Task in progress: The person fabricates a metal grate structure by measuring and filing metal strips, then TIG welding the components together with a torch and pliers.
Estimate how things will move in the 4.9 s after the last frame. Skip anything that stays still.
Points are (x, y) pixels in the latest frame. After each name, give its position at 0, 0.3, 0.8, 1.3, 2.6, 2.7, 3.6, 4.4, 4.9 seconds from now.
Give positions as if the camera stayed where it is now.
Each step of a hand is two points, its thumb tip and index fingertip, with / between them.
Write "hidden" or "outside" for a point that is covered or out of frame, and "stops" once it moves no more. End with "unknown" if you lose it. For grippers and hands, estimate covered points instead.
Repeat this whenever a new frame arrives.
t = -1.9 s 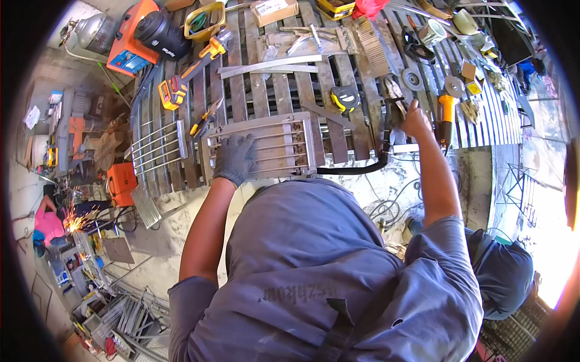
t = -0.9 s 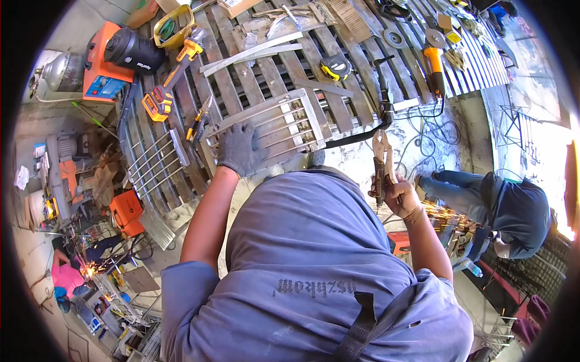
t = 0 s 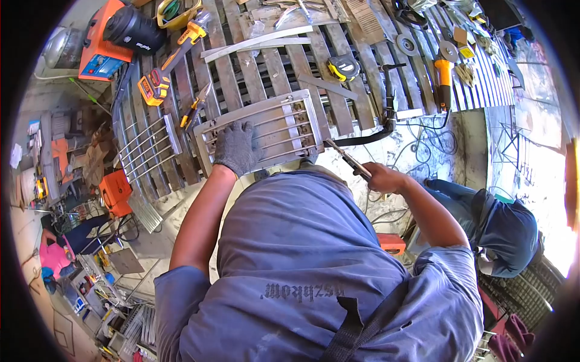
locking pliers: (350, 160) (346, 156) (340, 156) (336, 150) (343, 156) (341, 157) (347, 160) stops
locking pliers: (292, 5) (292, 5) (292, 5) (292, 5) (292, 5) (292, 5) (292, 5) (285, 5) (265, 83)
steel rod grate on backing plate: (260, 134) (261, 139) (260, 141) (260, 144) (257, 144) (258, 146) (260, 146) (257, 146) (251, 150)
left hand: (261, 150)/(249, 126) (262, 154)/(252, 129) (262, 155)/(251, 131) (258, 153)/(250, 132) (211, 179)/(215, 182) (213, 181)/(215, 184) (216, 183)/(216, 189) (213, 184)/(211, 185) (187, 187)/(189, 179)
right hand: (370, 182)/(356, 175) (366, 177)/(352, 170) (352, 171)/(356, 163) (340, 172)/(351, 167) (344, 182)/(352, 160) (343, 185)/(353, 165) (304, 16)/(310, 17) (271, 13)/(276, 16) (249, 123)/(266, 122)

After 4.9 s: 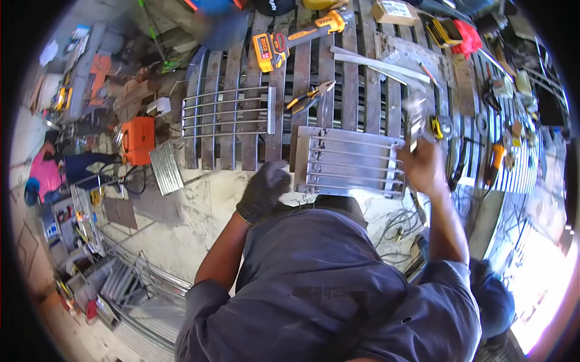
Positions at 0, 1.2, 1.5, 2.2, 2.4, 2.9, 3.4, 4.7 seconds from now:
locking pliers: (416, 122) (280, 206) (282, 199) (294, 187) (289, 189) (286, 193) stops
steel rod grate on backing plate: (350, 163) (350, 163) (350, 163) (350, 163) (350, 163) (354, 163) (358, 154) (358, 162)
left hand: (290, 177)/(286, 168) (298, 186)/(289, 194) (296, 191)/(289, 187) (299, 187)/(288, 184) (299, 189)/(288, 187) (302, 204)/(308, 178) (362, 196)/(369, 166) (401, 185)/(395, 191)
right hand: (396, 150)/(405, 155) (283, 198)/(275, 202) (271, 201)/(270, 202) (279, 194)/(281, 203) (270, 197)/(274, 208) (309, 269)/(326, 258) outside (456, 213)/(464, 203)

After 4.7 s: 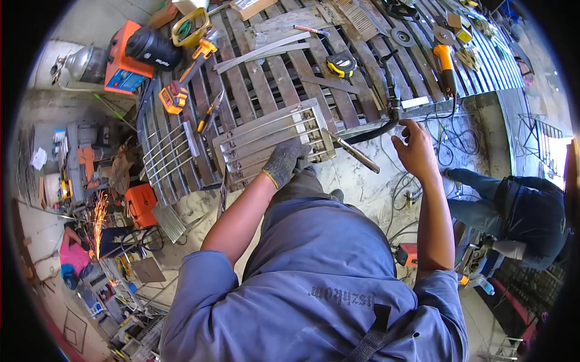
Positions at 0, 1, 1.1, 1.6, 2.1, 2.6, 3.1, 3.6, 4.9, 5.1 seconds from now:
flat steel strip: (330, 84) (324, 83) (325, 83) (345, 93) (329, 89) (330, 88) (339, 96) (345, 103) (345, 103) (338, 97)
left hand: (307, 142)/(305, 151) (297, 146)/(297, 150) (299, 148)/(308, 143) (279, 139)/(276, 132) (284, 80)/(278, 76) (285, 82)/(276, 73) (291, 142)/(290, 138) (293, 142)/(289, 138) (285, 135)/(283, 126) (277, 132)/(274, 120)
right hand: (396, 138)/(401, 122) (345, 94)/(343, 84) (346, 94)/(345, 88) (365, 101)/(366, 99) (346, 99)/(351, 95) (346, 101)/(348, 89) (354, 110)/(353, 97) (390, 151)/(393, 132) (383, 132)/(381, 120) (357, 110)/(355, 100)

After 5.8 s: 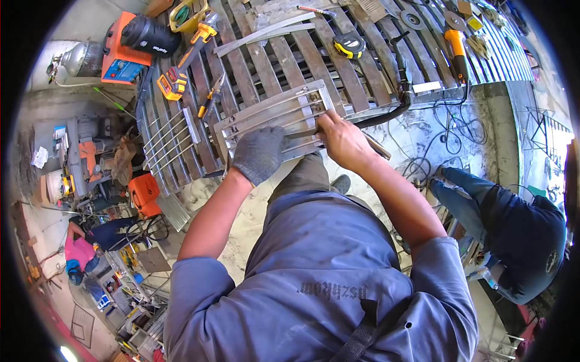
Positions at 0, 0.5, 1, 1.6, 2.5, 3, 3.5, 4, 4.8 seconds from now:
flat steel strip: (299, 135) (278, 122) (286, 120) (286, 118) stops
black TIG welding torch: (402, 72) (402, 72) (402, 72) (402, 67) (439, 130) (392, 178) (349, 175) (344, 172) (342, 173)
left hand: (281, 141)/(276, 137) (268, 123)/(256, 128) (275, 123)/(269, 124) (280, 120)/(268, 125) (280, 121)/(270, 122) (281, 123)/(274, 123) (273, 127)/(273, 124) stops
right hand: (325, 135)/(321, 120) (370, 137)/(373, 117) (383, 135)/(386, 116) (397, 78)/(414, 64) (421, 150)/(445, 141) (380, 202)/(404, 188) (343, 195)/(362, 181) (338, 188)/(355, 178) (333, 190)/(348, 182)

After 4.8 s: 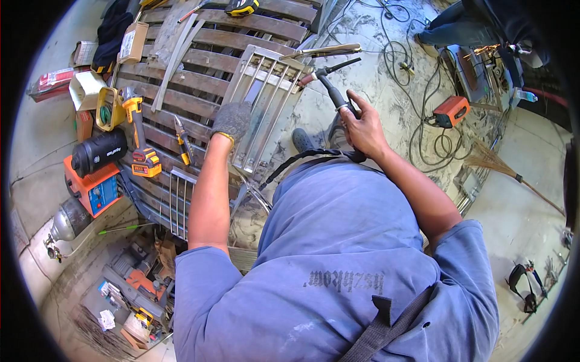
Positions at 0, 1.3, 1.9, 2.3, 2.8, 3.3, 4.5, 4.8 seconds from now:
black TIG welding torch: (335, 94) (334, 97) (337, 95) (347, 80) outside (242, 30) (231, 37) (231, 37)
right hand: (342, 111)/(347, 96) (338, 115)/(341, 100) (342, 112)/(350, 95) (353, 98)/(366, 75) outside (257, 24)/(247, 16) (238, 26)/(231, 25) (238, 28)/(227, 31)

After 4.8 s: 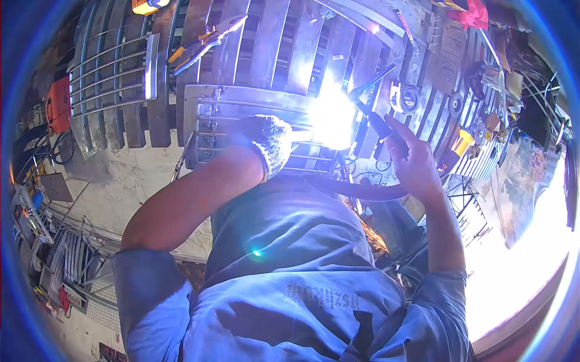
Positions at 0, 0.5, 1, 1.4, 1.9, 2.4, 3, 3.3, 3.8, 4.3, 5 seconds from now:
locking pliers: (344, 170) (344, 170) (344, 170) (344, 170) (344, 170) (344, 170) (344, 170) (344, 170) (353, 172) (339, 161) (342, 157)
steel rod grate on backing plate: (266, 131) (266, 131) (266, 131) (266, 131) (266, 131) (266, 131) (266, 131) (269, 130) (273, 111) (266, 112) (267, 124)
flat steel strip: (300, 136) (299, 136) (299, 136) (299, 135) (293, 135) (244, 124) (284, 74) stops
black TIG welding torch: (377, 122) (388, 126) (395, 132) (398, 133) (431, 144) (418, 131) (411, 147) stops
left hand: (279, 143)/(273, 143) (275, 143)/(271, 143) (274, 143)/(271, 144) (274, 141)/(269, 143) (277, 135)/(267, 131) (233, 121)/(218, 124) (291, 153)/(296, 118) (259, 177)/(279, 152) (267, 152)/(274, 131) (268, 152)/(269, 136) (263, 163)/(274, 142)
right hand: (389, 142)/(386, 116) (399, 147)/(414, 120) (405, 153)/(420, 127) (403, 156)/(422, 131) (419, 157)/(440, 152) (413, 138)/(432, 144) (396, 168)/(424, 166) (349, 228)/(373, 224) (345, 218)/(355, 209) (346, 210)/(356, 199) (351, 194)/(359, 185)

